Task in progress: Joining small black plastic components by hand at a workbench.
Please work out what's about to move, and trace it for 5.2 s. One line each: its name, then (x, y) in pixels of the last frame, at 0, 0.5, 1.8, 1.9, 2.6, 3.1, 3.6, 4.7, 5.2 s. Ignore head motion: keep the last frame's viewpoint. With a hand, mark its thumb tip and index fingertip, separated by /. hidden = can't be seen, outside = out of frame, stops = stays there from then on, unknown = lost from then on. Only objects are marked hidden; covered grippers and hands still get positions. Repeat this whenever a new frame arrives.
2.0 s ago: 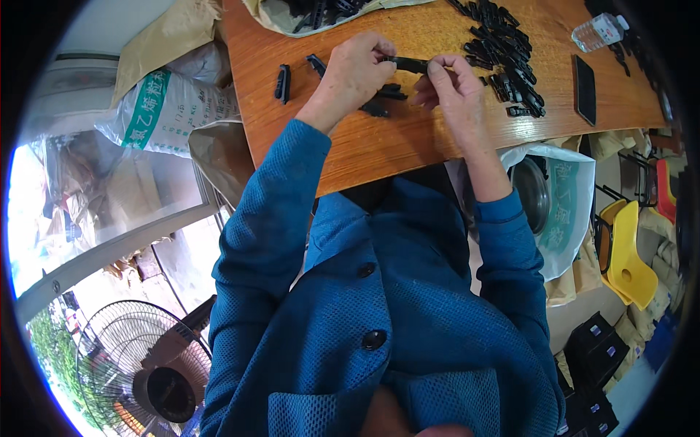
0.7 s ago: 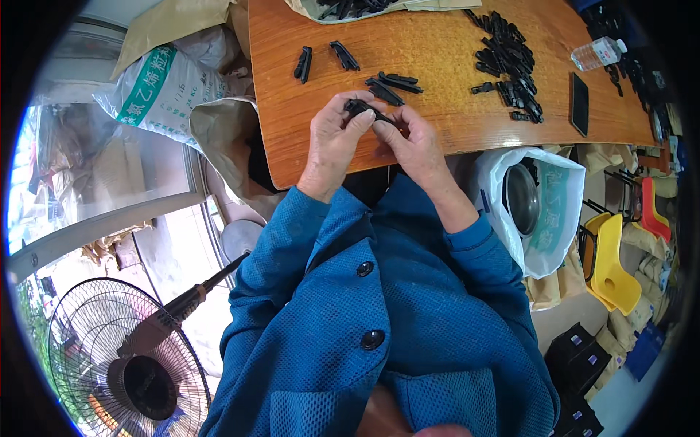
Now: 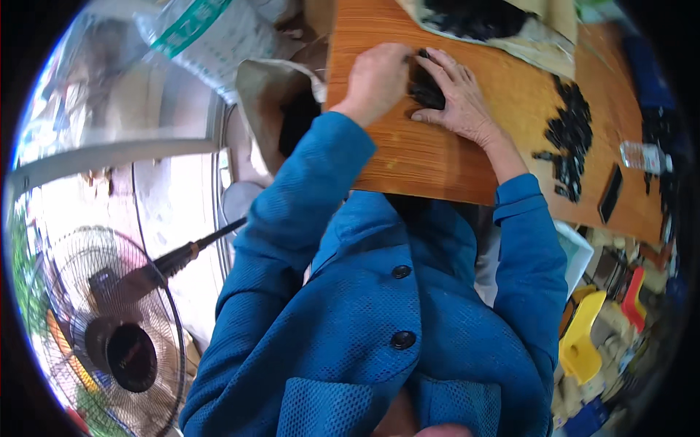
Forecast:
tan paper sack with purple label: (514, 24) (514, 24) outside outside outside outside outside (529, 56) (529, 56)
heap of black plastic clip bodies: (472, 17) (472, 17) (456, 23) (453, 28) (456, 26) (480, 29) (478, 38) (484, 61) (484, 61)
black plastic clip body: hidden hidden hidden hidden hidden hidden hidden (468, 122) (483, 124)
left hand: (401, 62)/(404, 53) (271, 100)/(264, 85) outside outside outside outside (489, 11)/outside (448, 76)/(449, 68) (476, 133)/(482, 123)
right hand: (416, 113)/(421, 58) (283, 132)/(277, 86) outside outside outside outside outside (514, 134)/(520, 126) (522, 141)/(528, 136)

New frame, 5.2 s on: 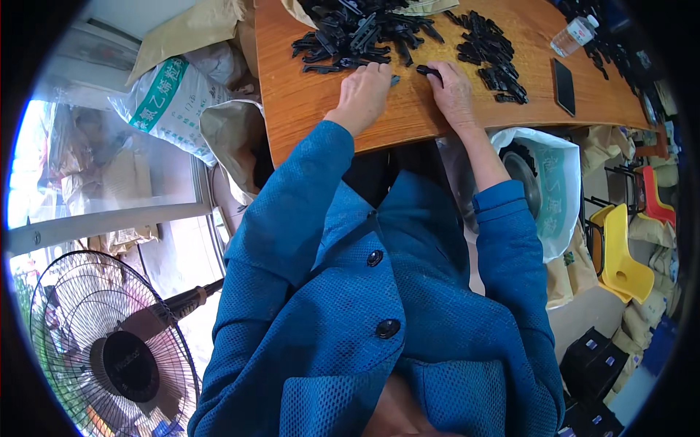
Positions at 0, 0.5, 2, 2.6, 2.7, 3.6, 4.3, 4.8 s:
black plastic clip body: (390, 80) (383, 119) (368, 109) (356, 147) stops
small black plastic lever: (428, 71) (396, 125) (399, 87) hidden hidden hidden hidden hidden
black plastic clip body: hidden hidden (364, 49) (344, 65) (343, 70) (356, 79) (390, 42) (379, 51)
small black plastic lever: hidden hidden hidden (468, 55) (442, 54) (372, 86) (404, 58) (392, 66)
left hand: (384, 87)/(383, 76) (391, 129)/(396, 108) (383, 72)/(385, 68) (355, 68)/(346, 68) (346, 72)/(339, 72) (370, 80)/(363, 71) (397, 46)/(393, 40) (382, 53)/(380, 47)
right hand: (430, 74)/(432, 66) (409, 126)/(407, 121) (391, 94)/(392, 93) (472, 62)/(475, 56) (445, 62)/(444, 62) (374, 85)/(373, 85) (397, 65)/(403, 67) (386, 73)/(391, 69)

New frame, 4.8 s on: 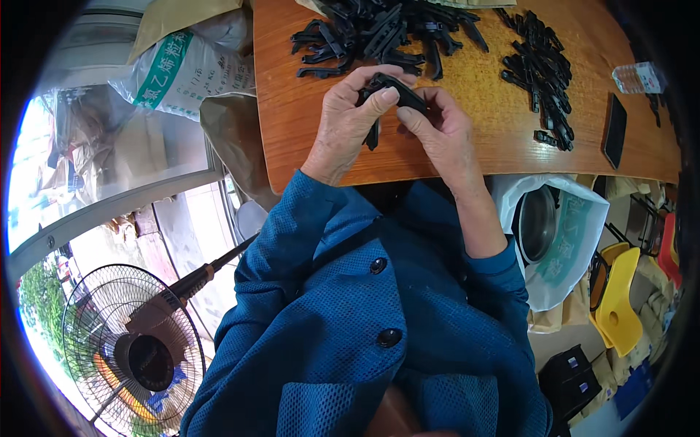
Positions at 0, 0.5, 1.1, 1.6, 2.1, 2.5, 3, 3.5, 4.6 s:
black plastic clip body: (392, 87) (303, 152) (241, 170) hidden hidden hidden hidden hidden hidden
small black plastic lever: (409, 102) (330, 156) hidden hidden hidden hidden hidden hidden hidden
black plastic clip body: (322, 72) (322, 72) (322, 72) (318, 71) (320, 81) (317, 131) (344, 121) (364, 107) (387, 98)
small black plastic lever: hidden hidden hidden (533, 65) (341, 123) (320, 144) (355, 144) (377, 125) (393, 111)
left hand: (396, 91)/(398, 72) (298, 157)/(319, 114) (224, 137)/(213, 129) (311, 81)/(301, 61) (311, 92)/(306, 81) (312, 119)/(319, 127) (350, 137)/(347, 114) (361, 118)/(364, 95) (367, 90)/(385, 68)
right hand: (401, 110)/(410, 99) (316, 157)/(333, 144) (513, 99)/(516, 83) (522, 66)/(528, 62) (352, 129)/(342, 107) (327, 151)/(320, 139) (356, 144)/(362, 141) (363, 131)/(374, 126) (510, 102)/(540, 87)

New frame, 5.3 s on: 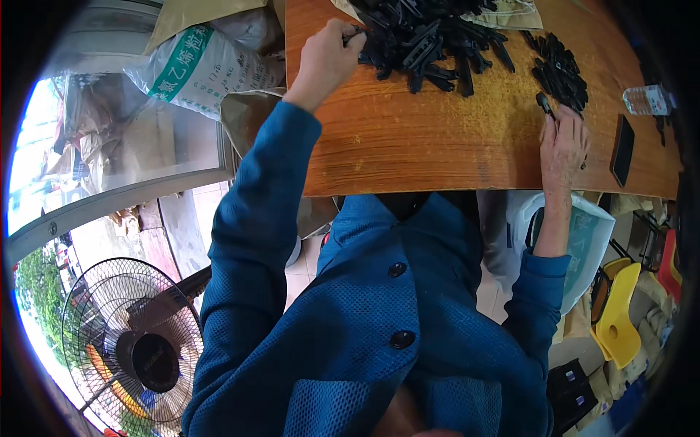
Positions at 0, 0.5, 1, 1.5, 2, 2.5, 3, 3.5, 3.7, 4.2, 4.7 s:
black plastic clip body: (352, 36) (339, 61) (349, 151) (357, 164) (388, 149) (296, 160) (253, 169) hidden hidden hidden hidden
small black plastic lever: (545, 105) (454, 104) (374, 143) (375, 146) (406, 159) (332, 166) (267, 175) hidden hidden hidden hidden
black plastic clip body: hidden hidden hidden hidden hidden hidden hidden hidden hidden (366, 62) (365, 139)
small black plastic lever: hidden hidden hidden hidden hidden hidden hidden hidden hidden (560, 136) (379, 147)
left hand: (363, 36)/(347, 31) (355, 55)/(358, 59) (366, 154)/(363, 137) (388, 167)/(377, 151) (399, 160)/(394, 143) (296, 173)/(295, 154) (248, 175)/(249, 160) (253, 144)/(243, 130) (334, 96)/(331, 77) (365, 72)/(361, 63) (364, 147)/(379, 124)
right hand: (550, 117)/(556, 113) (464, 117)/(468, 109) (383, 154)/(385, 142) (385, 157)/(388, 152) (405, 167)/(404, 160) (315, 173)/(321, 159) (263, 178)/(273, 170) (315, 164)/(323, 128) (451, 137)/(460, 124) (557, 140)/(565, 132) (385, 152)/(377, 138)

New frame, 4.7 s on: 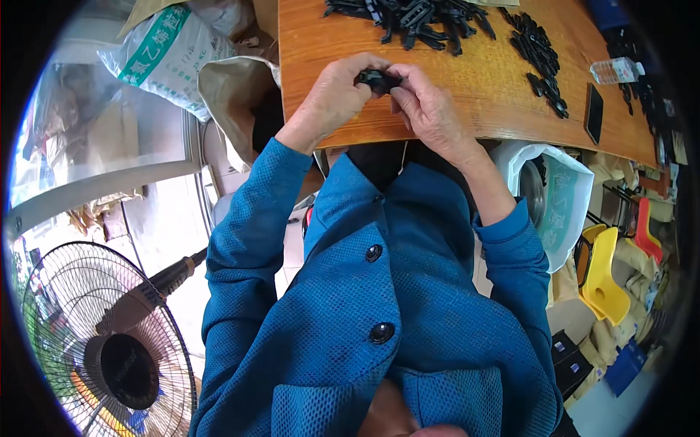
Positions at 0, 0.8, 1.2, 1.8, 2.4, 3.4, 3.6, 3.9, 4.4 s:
black plastic clip body: (371, 79) (381, 64) (403, 41) hidden hidden hidden hidden hidden hidden
small black plastic lever: (389, 82) (399, 77) (420, 56) hidden hidden hidden hidden hidden hidden
black plastic clip body: hidden hidden hidden (344, 7) (348, 83) (370, 68) (368, 69) (362, 66) (329, 75)
small black plastic lever: hidden hidden hidden (533, 62) (389, 55) (404, 63) (406, 63) (408, 55) hidden
left hand: (371, 87)/(386, 65) (391, 69)/(390, 52) (410, 40)/(411, 30) outside (364, 41)/(385, 47) (393, 54)/(391, 47) (386, 51)/(388, 43) (390, 34)/(390, 32) (359, 35)/(352, 18)
right hand: (396, 87)/(387, 73) (398, 83)/(403, 70) (407, 60)/(412, 61) (533, 62)/(539, 60) (399, 56)/(400, 50) (400, 75)/(404, 64) (393, 72)/(401, 68) (398, 56)/(406, 60) (519, 38)/(525, 29)

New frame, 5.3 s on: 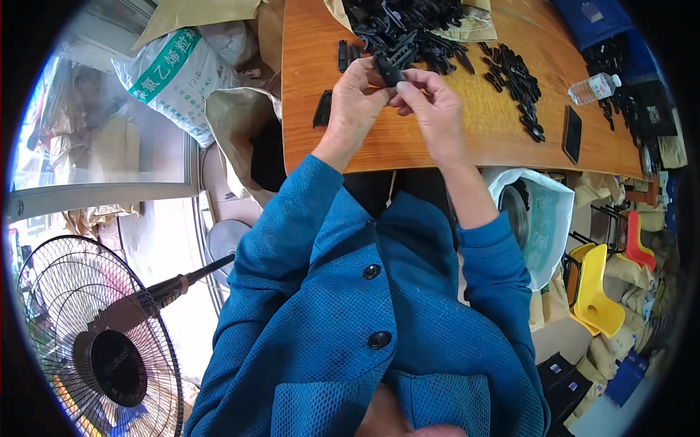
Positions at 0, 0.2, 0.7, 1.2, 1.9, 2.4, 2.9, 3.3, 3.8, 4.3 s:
black plastic clip body: (382, 66) (388, 73) (385, 84) (385, 85) (354, 98) hidden hidden hidden hidden hidden
small black plastic lever: (395, 78) (398, 83) (397, 95) (401, 98) hidden hidden hidden hidden hidden hidden
black plastic clip body: (342, 56) (342, 56) (342, 56) (342, 56) (342, 56) (342, 56) (341, 68) (358, 89) (366, 101) (385, 73)
small black plastic lever: hidden hidden hidden hidden (499, 75) (504, 72) (395, 86) (367, 101) (385, 118) (406, 84)
left hand: (393, 89)/(386, 65) (392, 96)/(389, 68) (394, 92)/(387, 80) (393, 89)/(392, 77) (362, 106)/(349, 92) (325, 73)/(312, 58) (349, 83)/(336, 67) (363, 117)/(354, 79) (378, 102)/(375, 95) (399, 68)/(400, 66)
right hand: (401, 84)/(399, 76) (400, 89)/(400, 82) (397, 96)/(395, 99) (392, 105)/(394, 104) (498, 79)/(504, 71) (507, 76)/(510, 74) (405, 88)/(395, 83) (374, 100)/(366, 96) (394, 111)/(392, 109) (395, 92)/(396, 95)

